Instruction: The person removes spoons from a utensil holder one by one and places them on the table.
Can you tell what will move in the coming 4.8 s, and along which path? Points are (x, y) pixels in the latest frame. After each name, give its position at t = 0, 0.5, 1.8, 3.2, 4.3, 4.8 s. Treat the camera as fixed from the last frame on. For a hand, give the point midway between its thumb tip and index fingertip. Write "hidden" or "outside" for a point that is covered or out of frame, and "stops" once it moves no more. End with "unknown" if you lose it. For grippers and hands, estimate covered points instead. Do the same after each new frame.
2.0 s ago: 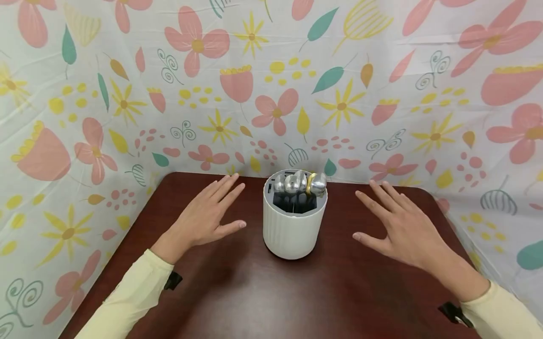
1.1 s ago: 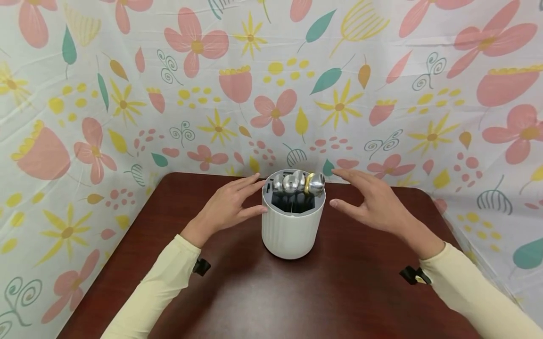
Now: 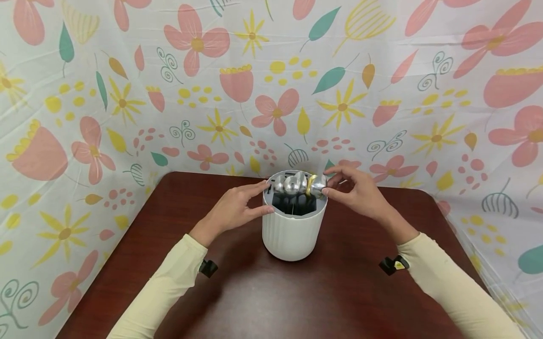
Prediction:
small silver spoon: (319, 186) (319, 185) (316, 186) (328, 153) (359, 179) (355, 209)
right hand: (332, 183) (333, 185) (331, 182) (350, 130) (379, 156) (371, 182)

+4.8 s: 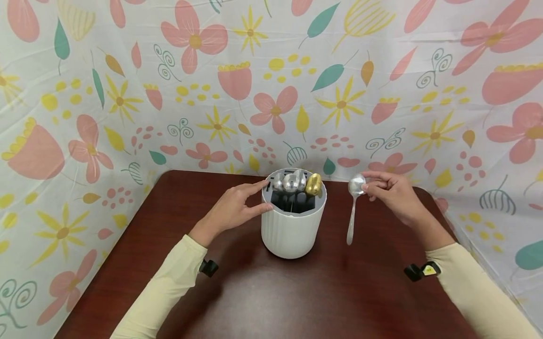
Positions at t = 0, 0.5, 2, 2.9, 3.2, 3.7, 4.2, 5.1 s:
small silver spoon: (354, 207) (345, 220) (336, 232) (335, 232) (334, 233) stops
right hand: (370, 180) (358, 195) (349, 209) (348, 209) (346, 210) (343, 211) (343, 214) (349, 217)

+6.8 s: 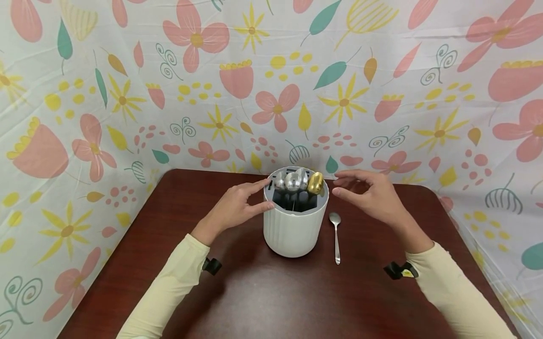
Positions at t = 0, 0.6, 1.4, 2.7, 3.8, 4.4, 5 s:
ornate gold spoon: (316, 183) (316, 183) (315, 183) (319, 179) (319, 161) (344, 154) (362, 170)
right hand: (343, 184) (333, 182) (327, 183) (332, 174) (341, 138) (368, 125) (385, 143)

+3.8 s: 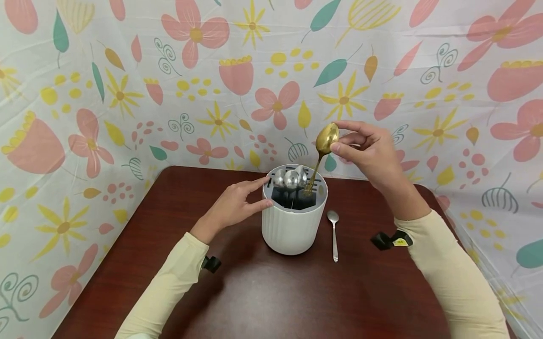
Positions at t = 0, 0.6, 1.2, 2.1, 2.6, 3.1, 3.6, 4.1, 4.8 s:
ornate gold spoon: (320, 159) (345, 152) (362, 169) (360, 209) (357, 222) (355, 229) (352, 235) stops
right hand: (341, 136) (369, 124) (385, 142) (374, 182) (369, 196) (366, 205) (363, 210) stops

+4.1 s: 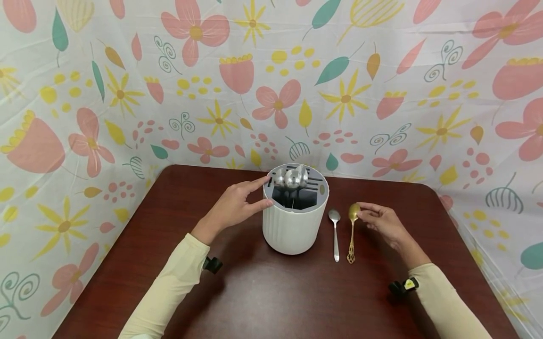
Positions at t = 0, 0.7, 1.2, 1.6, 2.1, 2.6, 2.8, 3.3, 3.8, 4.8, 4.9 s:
right hand: (365, 209) (362, 211) (362, 213) (362, 214) (365, 218) (368, 211) (369, 203) (359, 185) (332, 176) (314, 179) (314, 180)

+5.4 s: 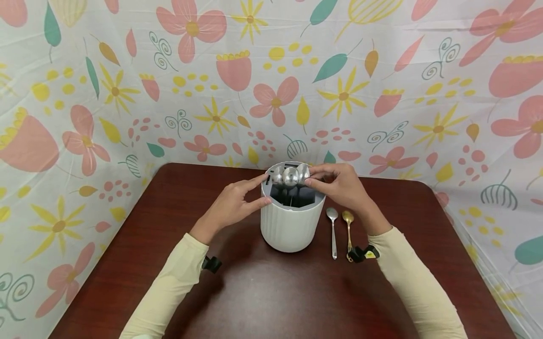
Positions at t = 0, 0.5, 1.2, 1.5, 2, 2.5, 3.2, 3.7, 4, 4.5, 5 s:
large silver spoon: (303, 174) (306, 176) (311, 171) (311, 171) (311, 160) (327, 147) (363, 156) (376, 175) (376, 186) (378, 208) (377, 221)
right hand: (315, 180) (322, 179) (328, 168) (329, 162) (332, 145) (350, 127) (389, 134) (399, 149) (396, 162) (395, 183) (391, 196)

